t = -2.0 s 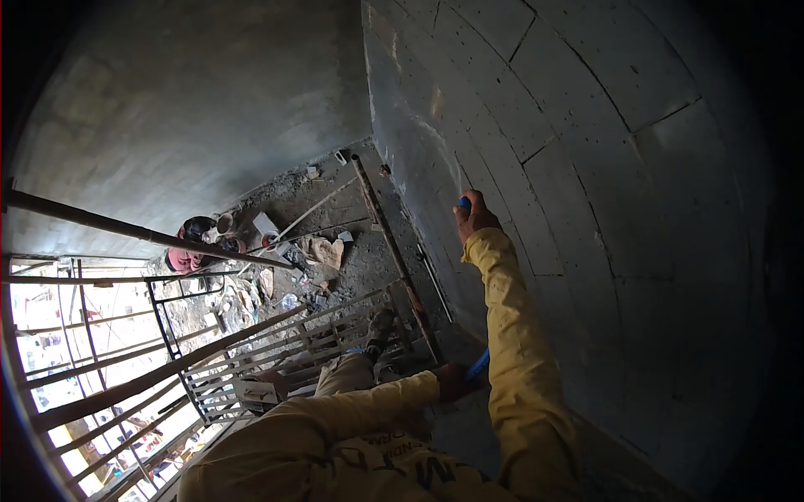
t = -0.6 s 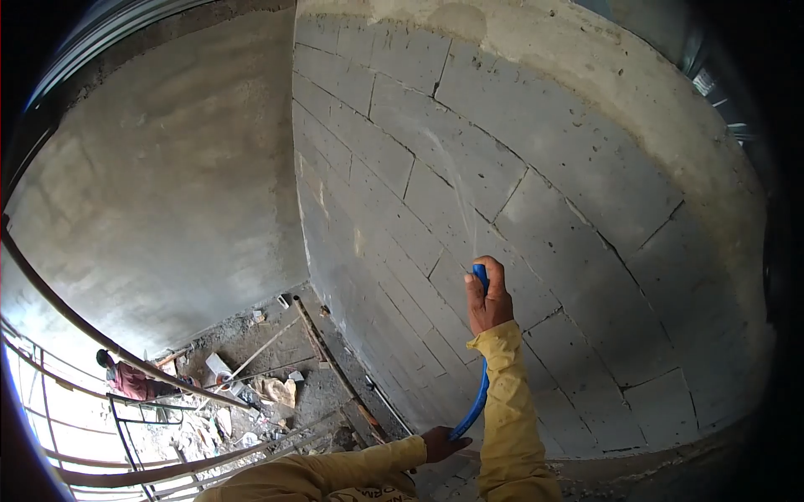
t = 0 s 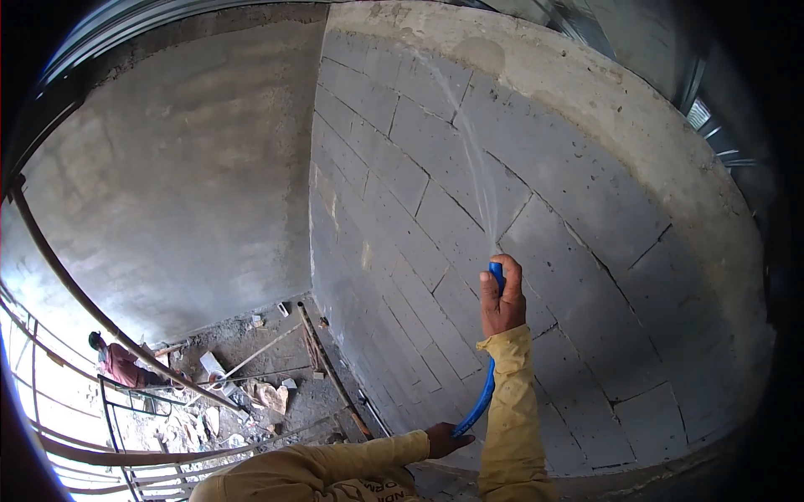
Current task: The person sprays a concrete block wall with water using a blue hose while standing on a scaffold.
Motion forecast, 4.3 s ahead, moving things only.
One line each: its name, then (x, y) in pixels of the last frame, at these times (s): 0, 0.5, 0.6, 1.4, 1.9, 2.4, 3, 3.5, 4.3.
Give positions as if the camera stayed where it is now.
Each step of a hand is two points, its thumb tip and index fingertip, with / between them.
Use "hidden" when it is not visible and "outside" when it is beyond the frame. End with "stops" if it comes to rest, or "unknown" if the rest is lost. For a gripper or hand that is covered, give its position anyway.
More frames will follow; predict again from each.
blue water hose: (487, 390) (501, 400) (503, 405) (519, 428) (524, 443) (502, 479) (506, 476) (500, 492) (486, 499)
left hand: (475, 437)/(453, 445) (475, 453)/(456, 456) (475, 455)/(457, 458) (480, 473)/(463, 474) (479, 485)/(465, 482) (469, 498)/(458, 494) (466, 499)/(452, 494) outside/(447, 500) outside/(443, 498)
right hand: (491, 273)/(499, 261) (514, 291)/(524, 281) (516, 295)/(525, 286) (556, 325)/(563, 319) (560, 343)/(569, 335) (533, 373)/(542, 367) (540, 375)/(549, 370) (538, 398)/(546, 395) (520, 410)/(525, 410)

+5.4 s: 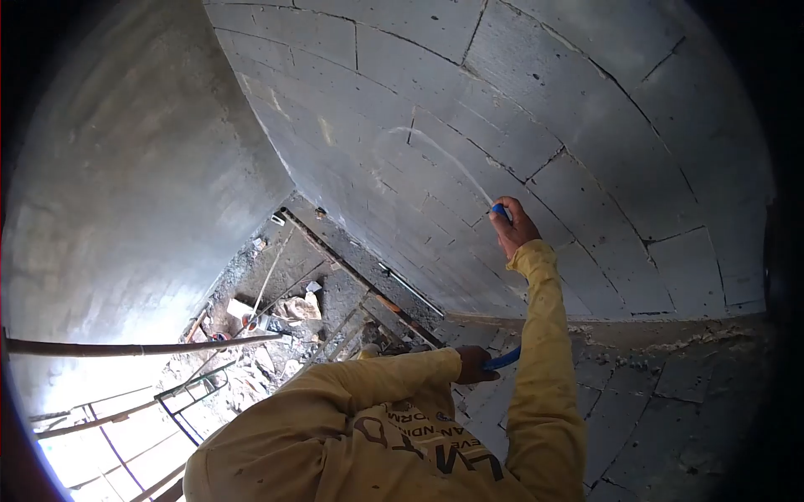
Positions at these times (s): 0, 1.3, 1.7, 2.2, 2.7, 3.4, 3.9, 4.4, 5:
blue water hose: (513, 356) (547, 384) (539, 388) (562, 380) (614, 350) (639, 333) (639, 375) (638, 406) (600, 407)
left hand: (496, 378)/(482, 372) (488, 397)/(478, 386) (485, 393)/(477, 381) (500, 395)/(489, 385) (539, 384)/(523, 379) (565, 387)/(541, 383) (562, 405)/(545, 400) (564, 427)/(551, 418) (538, 426)/(526, 416)
right hand: (493, 217)/(499, 209) (570, 301)/(568, 302) (563, 321)/(558, 325) (617, 308)/(618, 307) (691, 263)/(696, 261) (714, 245)/(717, 244) (723, 318)/(727, 319) (719, 369)/(720, 372) (670, 359)/(671, 360)

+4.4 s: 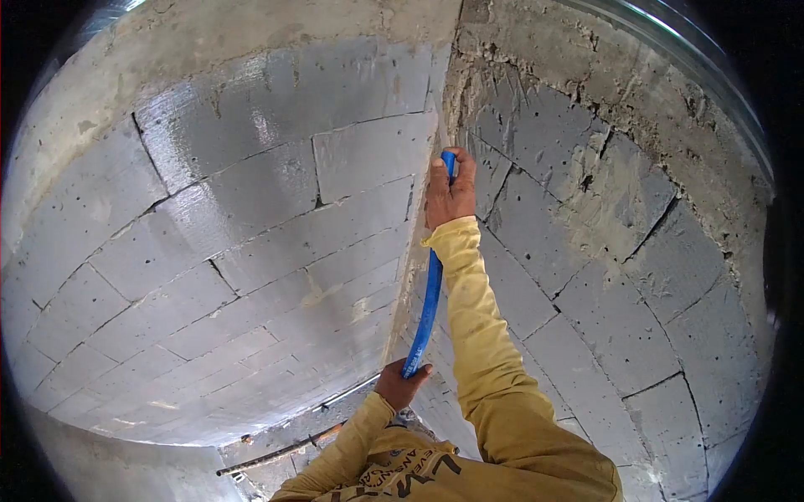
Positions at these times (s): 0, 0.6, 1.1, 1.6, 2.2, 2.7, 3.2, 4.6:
blue water hose: (432, 291) (438, 317) (434, 338) (429, 360) (426, 374) stops
left hand: (430, 370)/(418, 378) (429, 387)/(417, 393) (417, 397)/(409, 403) (410, 408)/(401, 412) (406, 415)/(397, 419) stops
right hand: (435, 164)/(445, 158) (426, 215)/(433, 210) (422, 251)/(427, 248) (415, 284)/(419, 285) (408, 315)/(408, 320) (403, 328)/(406, 340) (392, 337)/(400, 348) (386, 336)/(389, 343)

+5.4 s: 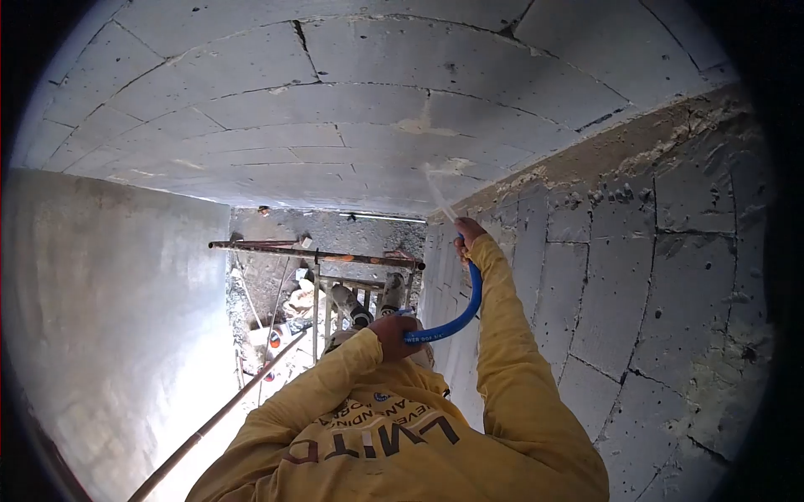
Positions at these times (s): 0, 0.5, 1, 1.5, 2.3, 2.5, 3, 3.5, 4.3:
blue water hose: (471, 310) (472, 276) (461, 262) (423, 251) (337, 235) (303, 225) (274, 224) (172, 232) (154, 236)
left hand: (423, 346)/(412, 341) (426, 333)/(415, 330) (419, 332)/(407, 327) (390, 323)/(378, 320) (351, 313)/(346, 304) (344, 304)/(339, 296) (324, 302)/(323, 297) (273, 274)/(279, 273) (257, 280)/(265, 282)
right hand: (457, 221)/(455, 223) (427, 157)/(424, 151) (407, 154)/(409, 150) (342, 131)/(351, 121) (214, 125)/(232, 108) (166, 117)/(189, 95) (146, 130)/(172, 103) (37, 189)/(55, 146) (35, 187)/(49, 153)

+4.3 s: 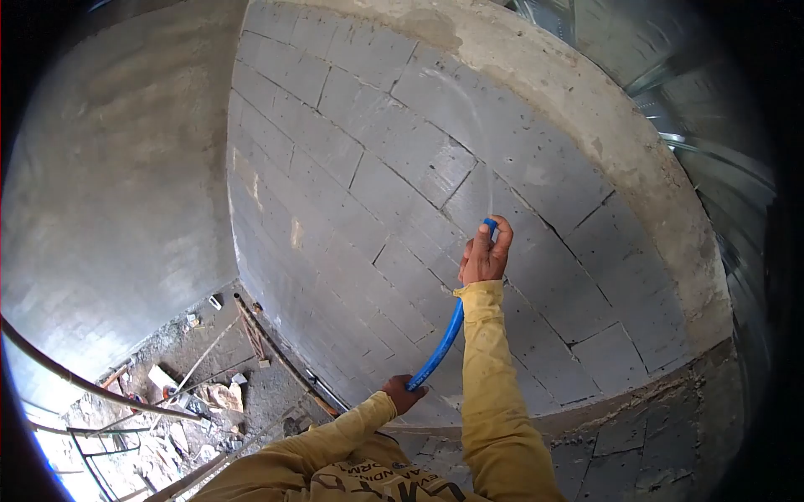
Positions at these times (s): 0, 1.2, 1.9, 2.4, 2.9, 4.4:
blue water hose: (454, 326) (436, 329) (431, 333) (437, 338) (428, 332) (420, 338)
right hand: (483, 225)/(487, 222) (452, 223)/(456, 219) (434, 226)/(441, 219) (430, 230)/(438, 222) (431, 227)/(440, 218) (399, 229)/(405, 219)

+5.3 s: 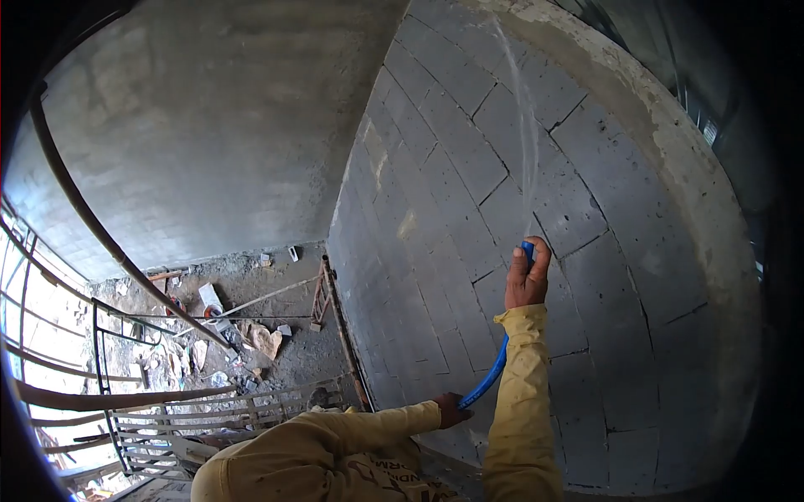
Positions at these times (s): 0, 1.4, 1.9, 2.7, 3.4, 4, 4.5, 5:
blue water hose: (498, 364) (480, 387) (474, 390) (471, 398) (476, 416) (478, 423) (479, 431) (476, 433)
left hand: (473, 413)/(461, 411) (469, 419)/(458, 416) (468, 417)/(458, 415) (467, 421)/(457, 418) (466, 435)/(456, 431) (466, 441)/(457, 436) (464, 448)/(456, 442) (462, 450)/(454, 444)
right hand: (521, 250)/(529, 242) (481, 250)/(492, 243) (472, 249)/(482, 241) (466, 257)/(476, 249) (471, 285)/(481, 278) (483, 293)/(493, 285) (481, 310)/(489, 303) (478, 312)/(488, 305)

